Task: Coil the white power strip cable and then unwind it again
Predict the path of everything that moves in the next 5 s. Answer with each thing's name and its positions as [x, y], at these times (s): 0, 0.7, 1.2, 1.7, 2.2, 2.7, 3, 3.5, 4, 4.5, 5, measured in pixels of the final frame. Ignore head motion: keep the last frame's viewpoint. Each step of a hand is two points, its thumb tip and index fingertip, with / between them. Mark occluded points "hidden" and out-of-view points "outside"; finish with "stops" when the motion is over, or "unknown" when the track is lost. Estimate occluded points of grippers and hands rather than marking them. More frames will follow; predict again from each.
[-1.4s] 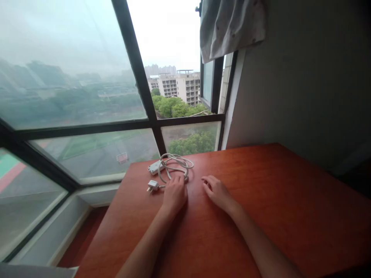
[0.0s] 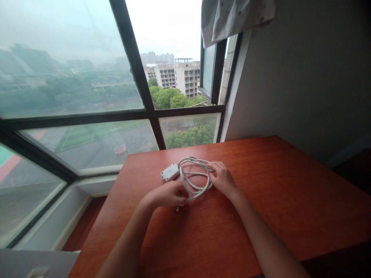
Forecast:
white power strip with cable: [188, 175] [188, 175] [189, 172] [190, 174] [192, 174] [196, 170] stops
left hand: [185, 202]/[188, 202] [181, 200]/[187, 198] [184, 189]/[187, 183] [181, 176]/[178, 177] [177, 164]/[177, 171] [184, 171]/[184, 167] [183, 170]/[184, 168] [183, 172]/[185, 169] [181, 172]/[184, 168] [182, 172]/[186, 169] [193, 179]/[191, 175]
right hand: [211, 172]/[205, 168] [211, 171]/[206, 168] [212, 169]/[207, 163] [209, 171]/[206, 164] [200, 181]/[196, 180] [209, 170]/[208, 170] [211, 171]/[210, 170] [204, 181]/[200, 182] [208, 170]/[215, 157] [205, 168]/[209, 165] [205, 170]/[204, 165]

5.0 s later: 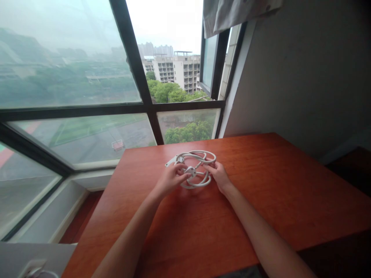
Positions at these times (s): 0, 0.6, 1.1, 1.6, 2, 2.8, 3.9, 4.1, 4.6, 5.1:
white power strip with cable: [193, 168] [194, 169] [197, 168] [197, 171] [194, 171] [197, 175] [204, 169] [203, 169] [194, 177] [194, 175]
left hand: [191, 175]/[188, 171] [185, 174]/[187, 167] [178, 176]/[188, 174] [183, 172]/[187, 167] [171, 161]/[171, 158] [178, 162]/[181, 159] [177, 165]/[179, 166] [175, 165]/[178, 167] [174, 165]/[176, 165] [177, 163]/[179, 164]
right hand: [203, 165]/[202, 160] [208, 162]/[207, 163] [224, 157]/[222, 155] [231, 160]/[229, 159] [218, 159]/[214, 156] [212, 165]/[211, 168] [244, 159]/[241, 157] [245, 166]/[239, 164] [227, 179]/[226, 182] [206, 181]/[204, 182]

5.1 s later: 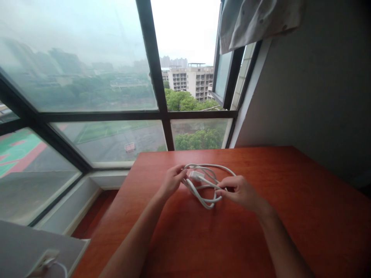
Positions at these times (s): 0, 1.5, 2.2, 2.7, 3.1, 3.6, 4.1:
left hand: [188, 170]/[190, 171] [195, 173]/[196, 170] [189, 170]/[189, 176] [187, 170]/[188, 172] [188, 171]/[190, 171] [190, 171]/[192, 169] [192, 172]/[194, 170]
right hand: [216, 191]/[215, 192] [199, 183]/[195, 178] [203, 175]/[198, 172] [241, 171]/[237, 168] [246, 165]/[242, 164] [246, 166]/[242, 164] [248, 171]/[240, 168]

